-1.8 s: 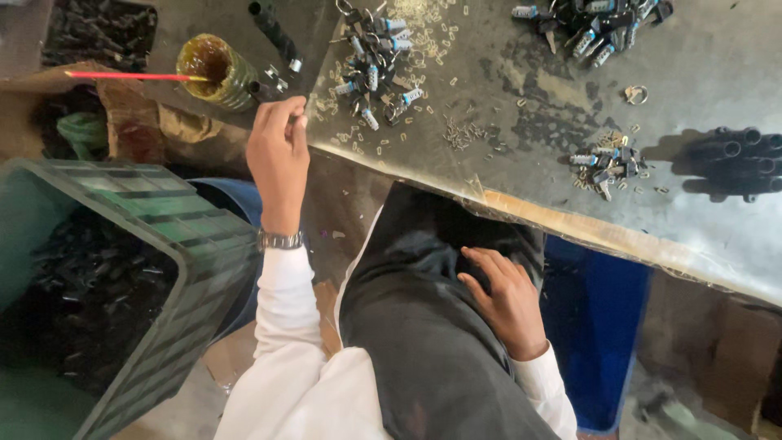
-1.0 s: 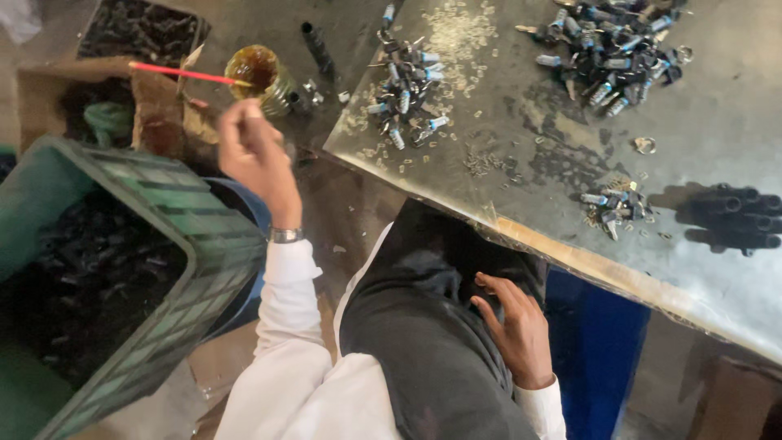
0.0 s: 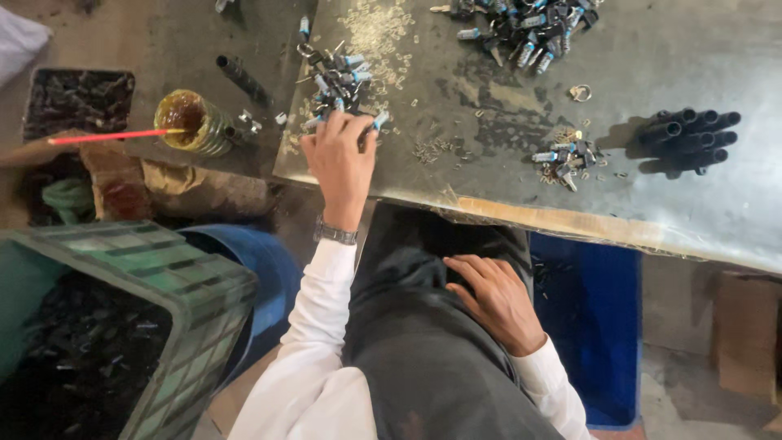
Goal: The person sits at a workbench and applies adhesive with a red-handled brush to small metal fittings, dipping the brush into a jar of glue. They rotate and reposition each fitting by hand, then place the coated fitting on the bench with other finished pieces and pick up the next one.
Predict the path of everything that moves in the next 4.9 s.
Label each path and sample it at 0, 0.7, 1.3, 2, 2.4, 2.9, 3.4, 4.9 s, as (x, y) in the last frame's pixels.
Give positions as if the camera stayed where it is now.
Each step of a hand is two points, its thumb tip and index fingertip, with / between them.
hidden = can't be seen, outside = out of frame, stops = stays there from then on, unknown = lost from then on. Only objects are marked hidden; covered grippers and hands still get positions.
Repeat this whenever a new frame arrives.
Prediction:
metal lock cylinder with key: (379, 121) (485, 271) (484, 258) (475, 266) (466, 269) (469, 272) (470, 267) (472, 274)
left hand: (377, 130)/(369, 118) (463, 203)/(459, 169) (447, 221)/(445, 216) (475, 258)/(474, 250) (469, 243)/(467, 238) (478, 256)/(479, 247) (469, 252)/(465, 245) (416, 234)/(409, 226)
right hand: (450, 288)/(447, 259) (476, 273)/(466, 271) (478, 268)/(473, 246) (474, 276)/(489, 269) (465, 280)/(476, 270) (466, 279)/(476, 269) (471, 278)/(477, 268) (468, 286)/(475, 278)

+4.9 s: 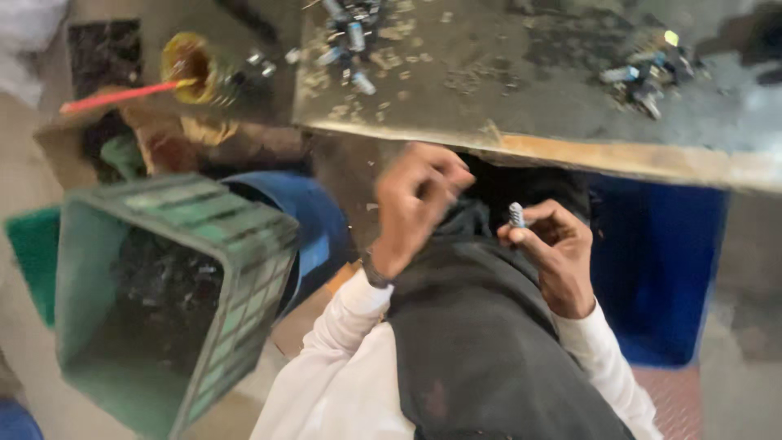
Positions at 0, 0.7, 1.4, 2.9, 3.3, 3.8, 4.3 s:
red-handled brush: (128, 94) (120, 110) (432, 172) (188, 163) (140, 108) stops
metal lock cylinder with key: (517, 218) (501, 200) (520, 202) (586, 209) hidden hidden hidden
metal lock cylinder with key: (363, 82) (363, 82) (363, 82) (363, 82) (363, 82) (364, 83) (515, 201)
left hand: (450, 179)/(442, 171) (91, 120)/(118, 109) (402, 161)/(413, 157) (161, 179)/(186, 172) (219, 151)/(215, 147) (357, 85)/(365, 73) (498, 172)/(499, 139)
right hand: (512, 233)/(520, 223) (505, 211)/(501, 201) (527, 216)/(520, 210) (588, 225)/(585, 213) (628, 213)/(661, 200) (527, 225)/(530, 209) (495, 201)/(493, 189)

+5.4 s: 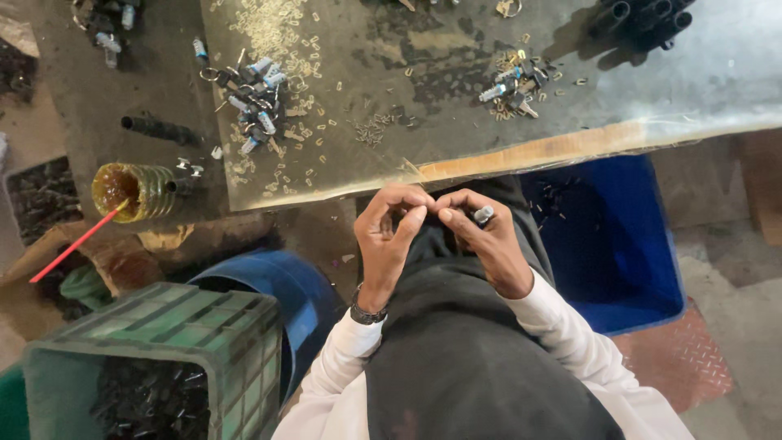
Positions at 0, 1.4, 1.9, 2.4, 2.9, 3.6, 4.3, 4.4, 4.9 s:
red-handled brush: (79, 241) (79, 241) (79, 241) (79, 241) (79, 241) (49, 254) (330, 213) (338, 213) (334, 207)
metal lock cylinder with key: (483, 215) (507, 162) (473, 206) (463, 213) (449, 233) (424, 230) (431, 210) stops
left hand: (422, 209)/(419, 201) (406, 198)/(404, 194) (440, 212)/(436, 204) (450, 213)/(445, 206) (409, 235)/(405, 224) (24, 270)/(40, 259) (289, 221)/(302, 214) (299, 218)/(311, 212) (290, 215)/(301, 210)
right hand: (444, 213)/(437, 212) (475, 166)/(480, 152) (467, 216)/(452, 213) (458, 227)/(450, 227) (449, 247)/(442, 231) (416, 247)/(402, 227) (429, 227)/(437, 211) stops

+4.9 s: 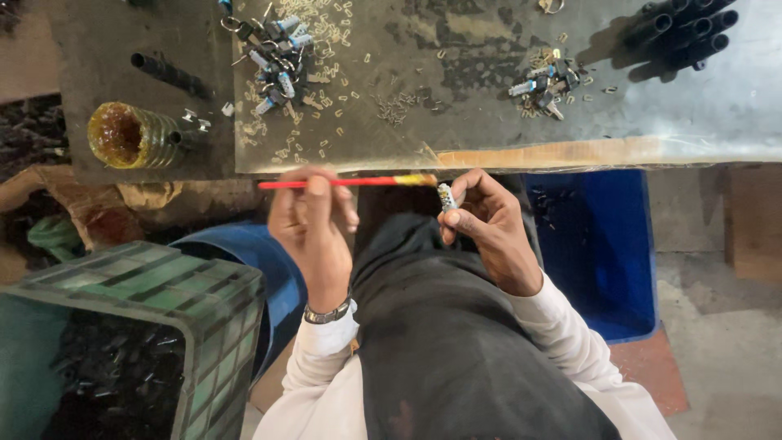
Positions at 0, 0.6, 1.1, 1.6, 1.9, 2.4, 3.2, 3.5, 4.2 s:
red-handled brush: (348, 182) (68, 159) stops
metal lock cylinder with key: (447, 198) (558, 212) hidden hidden hidden hidden hidden hidden hidden
metal lock cylinder with key: (264, 106) (264, 106) (264, 106) (264, 106) (264, 106) (260, 100) (476, 230) (496, 223) (489, 208)
left hand: (311, 180)/(321, 178) (71, 194)/(32, 197) (264, 130)/(261, 125) (286, 153)/(284, 150) (267, 133)/(263, 128) (265, 104)/(251, 102) (450, 140)/(445, 106) (478, 173)/(468, 123) (465, 205)/(460, 204)
right hand: (447, 213)/(455, 201) (551, 208)/(563, 199) (527, 418)/(553, 412) (588, 435)/(610, 434) (629, 437)/(637, 425) (534, 249)/(550, 239) (480, 240)/(473, 227) (491, 236)/(500, 227) (486, 222)/(492, 212)

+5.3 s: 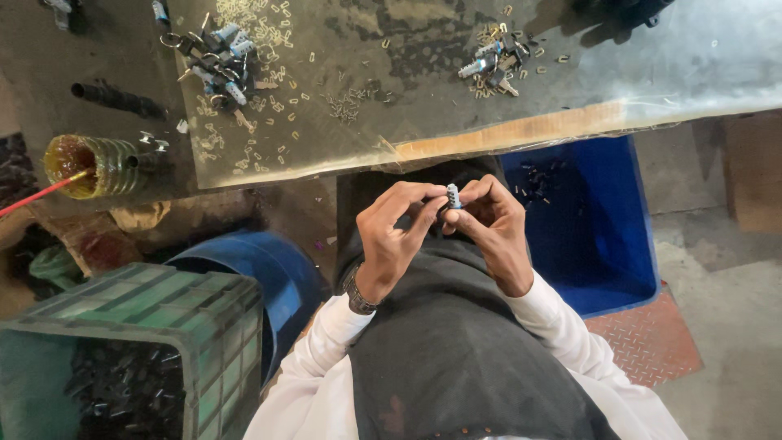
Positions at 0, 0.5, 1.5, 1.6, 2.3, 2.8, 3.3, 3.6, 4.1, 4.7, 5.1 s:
red-handled brush: (43, 192) (43, 192) (9, 188) outside (281, 191) (316, 185) (97, 227) (20, 199) stops
metal lock cylinder with key: (453, 197) (449, 201) (403, 219) (402, 216) (399, 184) (412, 182) (457, 173) (536, 181) hidden hidden hidden
metal lock cylinder with key: (236, 93) (236, 93) (236, 93) (236, 93) (236, 93) (236, 93) (236, 93) (236, 93) (225, 80) (418, 209) (455, 207)
left hand: (441, 197)/(436, 188) (438, 199)/(434, 191) outside outside (219, 201)/(237, 193) (273, 184)/(283, 183) (56, 260)/(76, 250) outside (232, 87)/(213, 77) (409, 199)/(399, 189) (309, 127)/(309, 120)
right hand: (450, 211)/(464, 203) (445, 215)/(459, 205) (409, 231)/(410, 218) (407, 229)/(408, 216) (408, 196)/(411, 188) (420, 193)/(424, 187) (467, 185)/(463, 177) (528, 170)/(532, 163) (484, 185)/(490, 167) (409, 217)/(408, 181) (449, 211)/(441, 216)

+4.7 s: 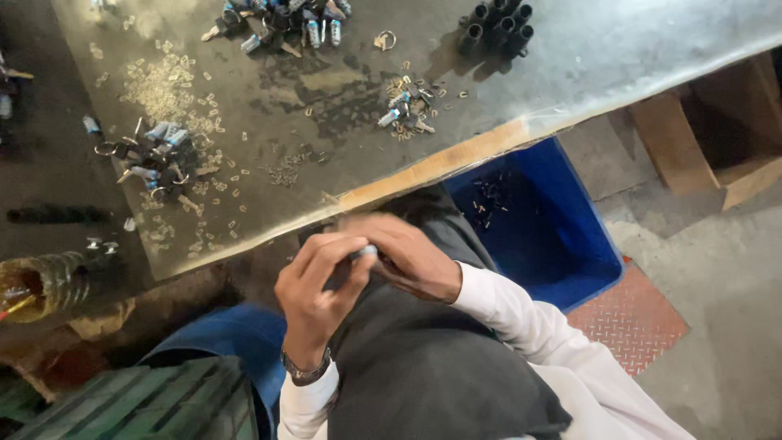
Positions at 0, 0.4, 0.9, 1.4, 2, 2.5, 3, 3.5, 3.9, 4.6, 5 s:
metal lock cylinder with key: (367, 253) (407, 241) (397, 229) (400, 222) (398, 206) (403, 196) (384, 170) (388, 211) (393, 215) (381, 226) (371, 249)
left hand: (354, 246)/(342, 239) (251, 201)/(249, 194) (323, 187)/(306, 165) (347, 213)/(332, 195) (359, 215)/(353, 209) (360, 209)/(357, 206) (312, 203)/(309, 202) (365, 219)/(359, 213) (378, 220)/(371, 213) (373, 232)/(365, 228) (93, 302)/(81, 302)
right hand: (362, 262)/(352, 229) (402, 245)/(397, 251) (408, 229)/(387, 234) (399, 230)/(396, 228) (374, 214)/(371, 214) (375, 205)/(377, 201) (372, 178)/(361, 175) (394, 220)/(392, 211) (396, 229)/(400, 216) (389, 235)/(393, 223) (377, 257)/(376, 250)

